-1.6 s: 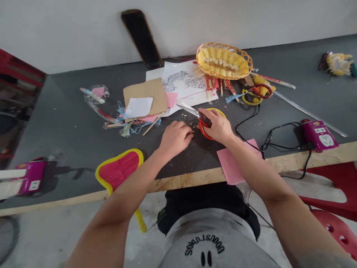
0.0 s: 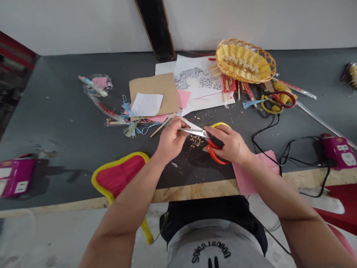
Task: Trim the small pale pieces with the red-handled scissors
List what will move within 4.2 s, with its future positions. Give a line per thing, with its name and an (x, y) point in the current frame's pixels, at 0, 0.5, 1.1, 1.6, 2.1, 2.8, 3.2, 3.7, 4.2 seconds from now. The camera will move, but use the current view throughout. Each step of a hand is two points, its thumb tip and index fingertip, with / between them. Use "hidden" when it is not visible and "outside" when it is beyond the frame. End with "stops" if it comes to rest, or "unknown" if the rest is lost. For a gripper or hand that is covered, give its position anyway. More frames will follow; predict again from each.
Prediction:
red and yellow handled scissors: (206, 135) (206, 135) (207, 134) (205, 135) (221, 122) (219, 124) (217, 125) (216, 127) (205, 135)
small pale piece: (188, 130) (189, 129) (190, 129) (190, 131) (196, 135) hidden hidden hidden hidden
left hand: (192, 127)/(188, 133) (192, 127)/(190, 132) (194, 128)/(189, 131) (195, 129)/(190, 132) (197, 134)/(195, 136) (192, 135)/(195, 137) (195, 139)/(197, 138) (192, 129)/(188, 128) (190, 129)/(182, 122)
right hand: (204, 147)/(203, 129) (206, 146)/(204, 130) (203, 149)/(204, 128) (202, 150)/(202, 129) (211, 135)/(216, 117) (212, 133)/(215, 118) (211, 134)/(213, 119) (209, 137)/(212, 121) (203, 147)/(203, 129)

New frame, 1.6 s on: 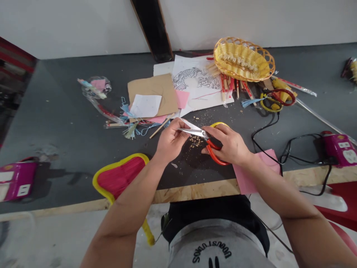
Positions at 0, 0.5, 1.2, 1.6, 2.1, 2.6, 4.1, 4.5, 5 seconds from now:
red and yellow handled scissors: (205, 135) (220, 121) (218, 123) (216, 125) (215, 127) (205, 135) stops
small pale piece: (189, 131) (195, 135) hidden hidden hidden hidden hidden hidden hidden
left hand: (194, 129)/(189, 133) (196, 134)/(194, 136) (192, 135)/(195, 136) (194, 139)/(196, 138) (191, 129)/(187, 128) (188, 129)/(181, 122) (193, 130)/(177, 122) stops
right hand: (201, 150)/(202, 129) (210, 134)/(214, 117) (211, 133)/(214, 117) (210, 134)/(213, 118) (208, 137)/(211, 120) (203, 147)/(202, 129) stops

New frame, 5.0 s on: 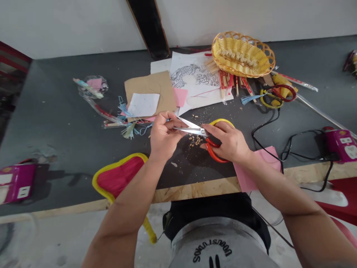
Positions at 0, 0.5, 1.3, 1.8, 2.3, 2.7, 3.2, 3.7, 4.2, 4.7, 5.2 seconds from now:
red and yellow handled scissors: (204, 132) (205, 133) (219, 118) (216, 119) (218, 119) (218, 119) (203, 132) (207, 129) (222, 115) stops
left hand: (192, 127)/(175, 120) (191, 128)/(173, 121) (180, 127)/(188, 125) (187, 131)/(191, 132) (192, 148)/(191, 143) (193, 142)/(193, 144) (187, 123)/(183, 129) (188, 124)/(188, 130) (195, 133)/(197, 132) (203, 133)/(204, 135) (192, 123)/(190, 122)
right hand: (202, 144)/(201, 127) (202, 142)/(203, 125) (214, 127)/(217, 111) (213, 130)/(214, 114) (214, 129)/(216, 113) (214, 128)/(216, 113) (202, 144)/(201, 125) (205, 139)/(206, 120) (218, 125)/(220, 109) (218, 125)/(219, 110) (215, 126)/(217, 111)

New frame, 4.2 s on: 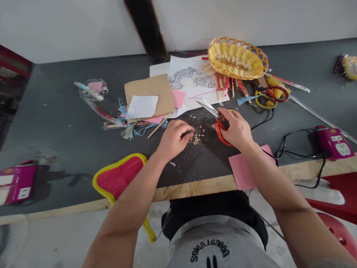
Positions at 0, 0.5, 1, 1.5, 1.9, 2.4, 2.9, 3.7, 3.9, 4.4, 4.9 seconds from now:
red and yellow handled scissors: (218, 115) (225, 118) (223, 117) (199, 126) (199, 127) (197, 128) (211, 119) (213, 126) stops
yellow woven basket: (238, 59) (238, 59) (238, 59) (238, 59) (238, 59) (238, 59) (238, 59) (236, 57) (235, 58) (194, 76) (193, 78)
small pale piece: hidden hidden (189, 125) (183, 127) (185, 128) (185, 127) (185, 124) (177, 116) (174, 117) (179, 120) (185, 127)
left hand: (193, 133)/(194, 132) (200, 133)/(201, 135) (189, 124)/(187, 123) (185, 126)/(180, 123) (188, 128)/(179, 122) (188, 129)/(177, 123) (186, 126)/(180, 120) (178, 120)/(176, 117) (176, 119)/(174, 116) (182, 124)/(181, 117) (188, 127)/(185, 127)
right hand: (215, 125)/(216, 110) (214, 125)/(216, 111) (211, 127)/(213, 112) (200, 141)/(199, 124) (202, 139)/(199, 125) (203, 139)/(199, 126) (212, 129)/(215, 111) (236, 84)/(234, 68) (238, 77)/(235, 78) (204, 91)/(203, 93) (210, 124)/(209, 122)

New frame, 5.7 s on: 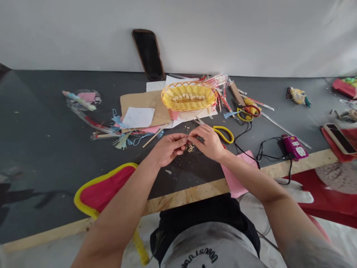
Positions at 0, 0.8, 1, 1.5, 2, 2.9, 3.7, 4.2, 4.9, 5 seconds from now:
red and yellow handled scissors: (215, 131) (215, 131) (215, 131) (215, 131) (210, 129) (199, 136) (197, 137) (197, 138) (208, 131) (209, 132)
left hand: (191, 140)/(190, 140) (184, 136)/(185, 133) (189, 139)/(188, 136) (193, 141)/(191, 143) (189, 137)/(187, 141) (187, 136)/(180, 139) (188, 137)/(180, 140) (188, 135)/(181, 140) (192, 142)/(192, 144) (192, 142)/(192, 143)
right hand: (189, 136)/(189, 140) (205, 133)/(204, 134) (202, 134)/(203, 136) (191, 140)/(188, 141) (211, 143)/(213, 130) (200, 152)/(195, 129) (198, 155)/(193, 132) (198, 152)/(194, 134) (212, 138)/(208, 124) (212, 138)/(208, 124)

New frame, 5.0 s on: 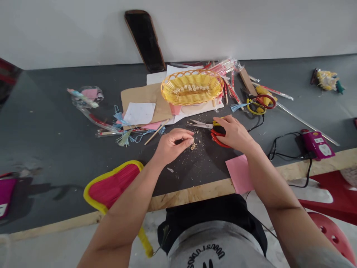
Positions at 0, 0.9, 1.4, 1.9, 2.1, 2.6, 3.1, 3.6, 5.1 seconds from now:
yellow hot glue gun: (263, 95) (263, 95) (263, 95) (264, 97) (264, 97) (271, 93) (260, 104) (252, 116) (259, 117)
small pale piece: (193, 138) (185, 136) (182, 131) (182, 130) (183, 131) (184, 130) (184, 131) (184, 132) (176, 126)
left hand: (194, 140)/(194, 141) (186, 137)/(185, 136) (183, 132)/(180, 129) (184, 131)/(180, 128) (185, 131)/(182, 129) (185, 131)/(183, 130) (186, 132)/(183, 130) (186, 132)/(183, 130) (177, 127)/(175, 126)
right hand: (217, 134)/(212, 119) (222, 131)/(216, 118) (317, 120)/(307, 114) (274, 107)/(271, 105) (268, 108)/(267, 106) (271, 97)/(275, 98) (272, 118)/(265, 108) (262, 130)/(258, 119) (218, 136)/(214, 123)

